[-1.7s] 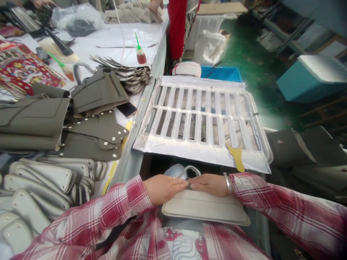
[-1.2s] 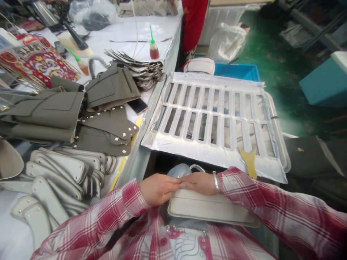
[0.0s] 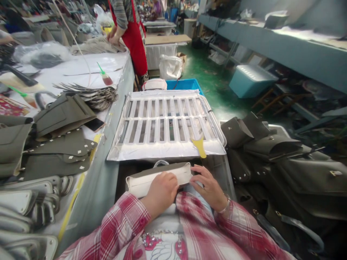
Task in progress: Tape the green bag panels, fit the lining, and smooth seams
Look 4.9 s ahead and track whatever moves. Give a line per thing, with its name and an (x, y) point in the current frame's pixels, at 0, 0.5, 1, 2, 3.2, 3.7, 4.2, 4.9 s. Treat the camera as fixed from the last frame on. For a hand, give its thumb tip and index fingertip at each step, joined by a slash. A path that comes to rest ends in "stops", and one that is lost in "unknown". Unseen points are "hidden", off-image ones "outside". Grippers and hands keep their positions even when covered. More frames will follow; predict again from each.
olive green bag with cream lining: (159, 180) (160, 179) (158, 180) (157, 176) (156, 175) (146, 175) (151, 176) (180, 170)
left hand: (178, 185)/(176, 189) (177, 182)/(176, 184) (169, 183)/(170, 180) (157, 182)/(156, 186) (137, 185)/(138, 188) (126, 188)/(126, 192) (126, 190)/(128, 173) (186, 163)/(192, 163)
right hand: (192, 181)/(191, 183) (190, 179)/(194, 182) (180, 178)/(176, 191) (166, 178)/(163, 192) (151, 182)/(147, 195) unknown

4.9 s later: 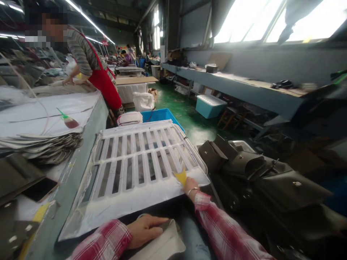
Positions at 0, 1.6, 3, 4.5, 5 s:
olive green bag with cream lining: (160, 244) hidden outside (158, 245) (155, 240)
yellow plastic scraper: (182, 178) (182, 219) (199, 227) (194, 249) (193, 253)
right hand: (184, 178)/(186, 181) (161, 205)/(172, 208) (171, 209)/(184, 216) (189, 240)/(188, 240) (183, 239)/(183, 240)

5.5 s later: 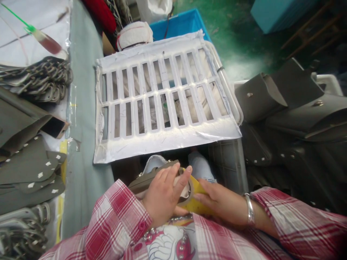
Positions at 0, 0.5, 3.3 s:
olive green bag with cream lining: (162, 185) (162, 193) (176, 194)
yellow plastic scraper: (200, 199) (205, 209) (201, 166)
left hand: (188, 215)/(190, 168) (178, 209)/(190, 173) (176, 215)/(180, 175)
right hand: (195, 195)/(192, 192) (191, 200)/(191, 198) (185, 167)/(184, 155)

